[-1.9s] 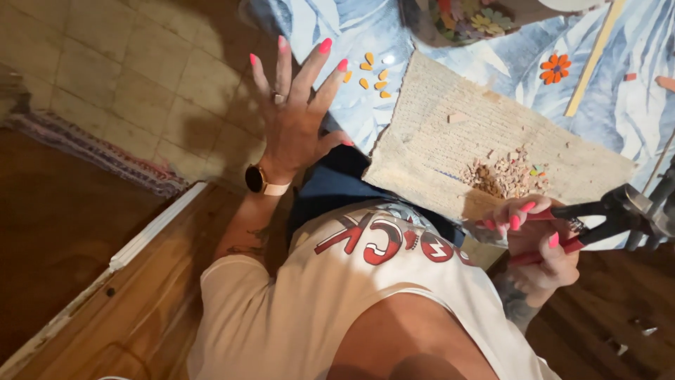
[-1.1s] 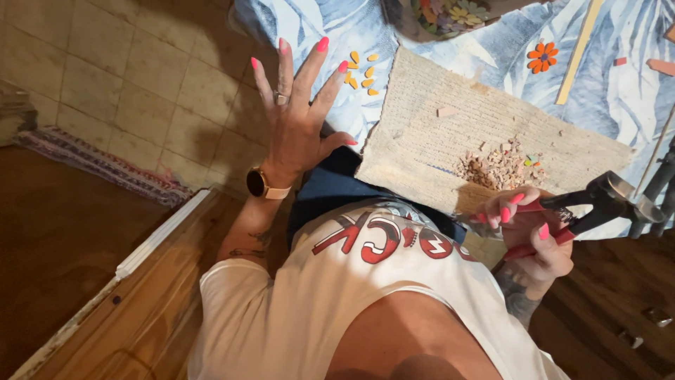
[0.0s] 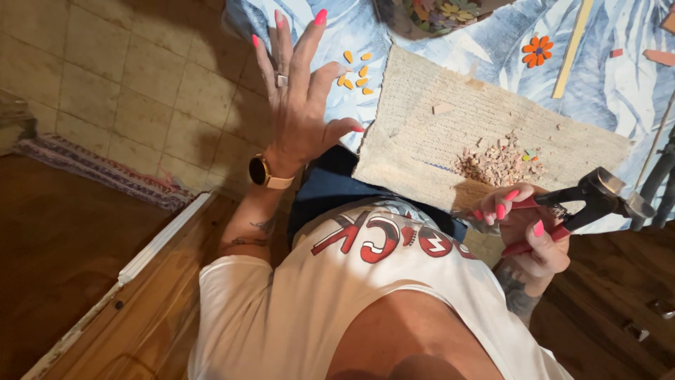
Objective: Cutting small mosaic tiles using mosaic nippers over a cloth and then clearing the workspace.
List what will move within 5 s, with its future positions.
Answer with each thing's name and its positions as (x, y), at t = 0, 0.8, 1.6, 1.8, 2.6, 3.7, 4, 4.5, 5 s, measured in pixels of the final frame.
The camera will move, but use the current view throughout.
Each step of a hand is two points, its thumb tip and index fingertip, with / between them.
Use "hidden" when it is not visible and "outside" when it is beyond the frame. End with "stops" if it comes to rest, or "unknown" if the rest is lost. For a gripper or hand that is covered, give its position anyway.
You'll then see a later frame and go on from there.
red-handled mosaic nippers: (575, 207) (572, 208) (625, 271) (666, 278) (640, 191) (545, 206) (540, 204) (544, 201) (547, 196)
yellow tile piece: (442, 109) (442, 109) hidden hidden (516, 187) (543, 225) (538, 224) (538, 216) (539, 209)
left hand: (358, 133)/(344, 76) (361, 135)/(352, 85) (448, 129)/(439, 102) (442, 114)/(441, 99) (512, 192)/(511, 183) (551, 219)/(525, 220) (542, 215)/(519, 219) (546, 222)/(525, 220) (542, 206)/(518, 206)
right hand: (533, 232)/(517, 198) (532, 234)/(515, 201) (578, 285)/(549, 250) (614, 274)/(617, 248) (602, 201)/(606, 188) (551, 237)/(559, 204) (553, 237)/(558, 201) (554, 232)/(559, 207) (559, 220)/(566, 216)

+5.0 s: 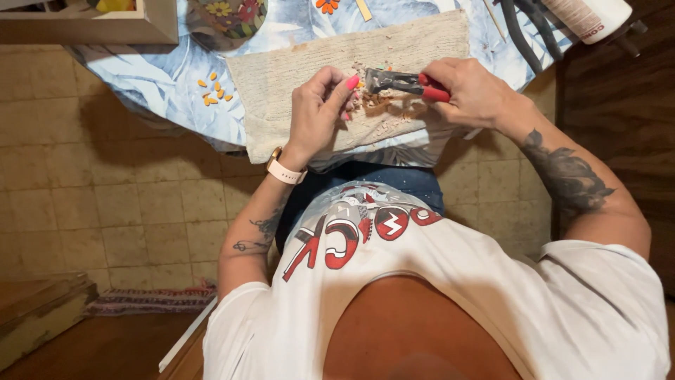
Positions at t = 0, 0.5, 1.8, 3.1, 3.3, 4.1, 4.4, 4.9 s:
red-handled mosaic nippers: (407, 84) (414, 81) (406, 66) (405, 85) stops
left hand: (354, 79)/(349, 95) (343, 76)/(346, 73) (351, 89)/(350, 65) (358, 88)/(345, 80) (359, 90)/(348, 83) (357, 81)/(350, 101) stops
right hand: (431, 96)/(436, 90) (434, 104)/(431, 87) (436, 90)/(428, 73) (431, 104)/(417, 77) (435, 103)/(417, 75) (435, 105)/(418, 78) (431, 105)/(420, 80) (429, 109)/(421, 86)

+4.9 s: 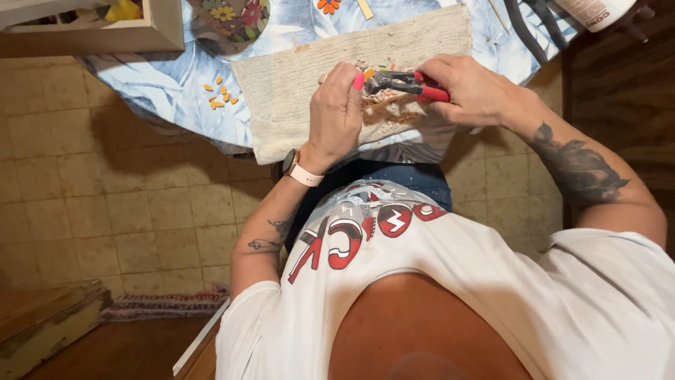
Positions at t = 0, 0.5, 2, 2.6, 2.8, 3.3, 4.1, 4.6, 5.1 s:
red-handled mosaic nippers: (406, 84) (409, 90) (407, 94) (404, 94) (405, 95) (406, 94) (407, 94) (405, 94) (411, 99)
yellow tile piece: (369, 75) (370, 81) (363, 94) (363, 92) (364, 92) (365, 92) (362, 96) (361, 95) (367, 97)
left hand: (357, 78)/(355, 97) (359, 84)/(358, 101) (355, 92)/(353, 108) (355, 88)/(356, 103) (357, 90)/(355, 104) (359, 89)/(357, 103) (355, 91)/(354, 106) (355, 92)/(354, 106) (361, 94)/(359, 108)
right hand: (431, 105)/(422, 82) (432, 110)/(427, 89) (431, 115)/(418, 90) (429, 114)/(413, 85) (433, 111)/(428, 95) (431, 112)/(416, 85) (433, 112)/(417, 87) (430, 112)/(415, 86) (437, 117)/(432, 99)

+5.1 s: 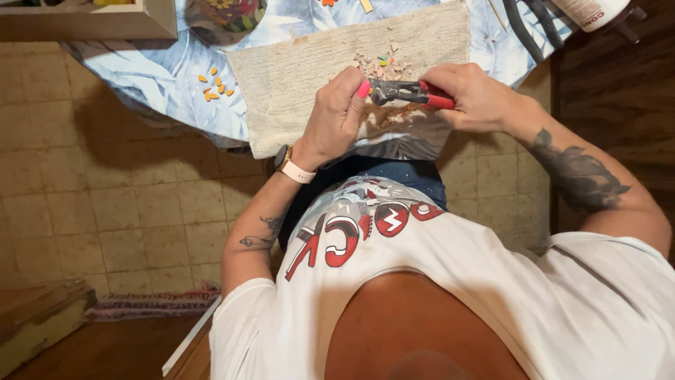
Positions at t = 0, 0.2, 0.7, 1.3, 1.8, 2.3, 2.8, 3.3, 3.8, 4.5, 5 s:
red-handled mosaic nippers: (411, 94) (416, 93) (414, 94) (410, 93) (411, 95) (417, 95) (417, 95) (418, 97) (417, 98) (455, 50) (414, 47)
left hand: (364, 86)/(361, 101) (366, 85)/(363, 102) (367, 89)/(356, 99) (362, 84)/(359, 103) (364, 84)/(358, 105) (371, 84)/(359, 103) (372, 86)/(357, 106) (371, 89)/(358, 108) (369, 86)/(359, 105) (280, 111)/(280, 120) (184, 100)/(179, 104)
right hand: (437, 112)/(432, 94) (441, 116)/(423, 85) (439, 115)/(414, 84) (438, 114)/(420, 87) (445, 114)/(436, 98) (446, 116)/(421, 88) (447, 116)/(422, 90) (447, 117)/(422, 93) (449, 113)/(430, 101) (437, 84)/(420, 76) (413, 73)/(384, 73)

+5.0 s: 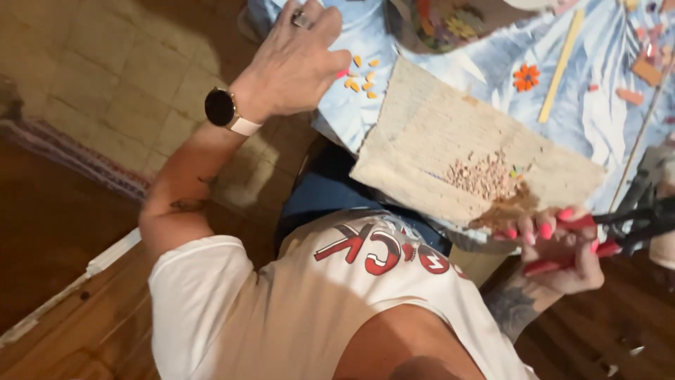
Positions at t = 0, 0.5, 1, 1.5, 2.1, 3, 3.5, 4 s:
red-handled mosaic nippers: (612, 232) (605, 214) (597, 190) (638, 272) outside outside outside (643, 276)
yellow tile piece: hidden (332, 59) (338, 61) (343, 69) stops
yellow tile offcut: hidden hidden hidden hidden hidden hidden (602, 219) (553, 210)
left hand: (342, 66)/(330, 62) (314, 64)/(315, 40) (330, 66)/(328, 47) (321, 117)/(302, 91) (517, 314)/(486, 273) (573, 195)/(571, 183) (607, 214)/(599, 217) (546, 181)/(549, 200)
right hand: (586, 244)/(559, 219) (598, 218)/(574, 205) (587, 197)/(566, 182) (648, 282)/(627, 265) outside outside (657, 379)/(646, 366) (589, 287)/(581, 253)

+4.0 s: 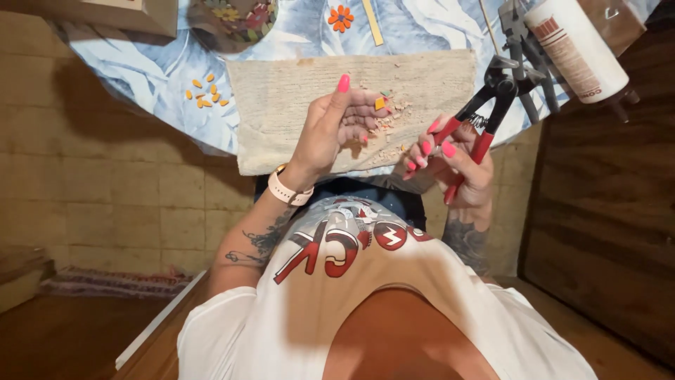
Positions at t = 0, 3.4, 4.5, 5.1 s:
beige cloth: (353, 111) (356, 108) (351, 131) (356, 127)
left hand: (342, 82)/(380, 98) (246, 67)/(248, 51) (278, 159)/(271, 151) (291, 160)/(266, 139)

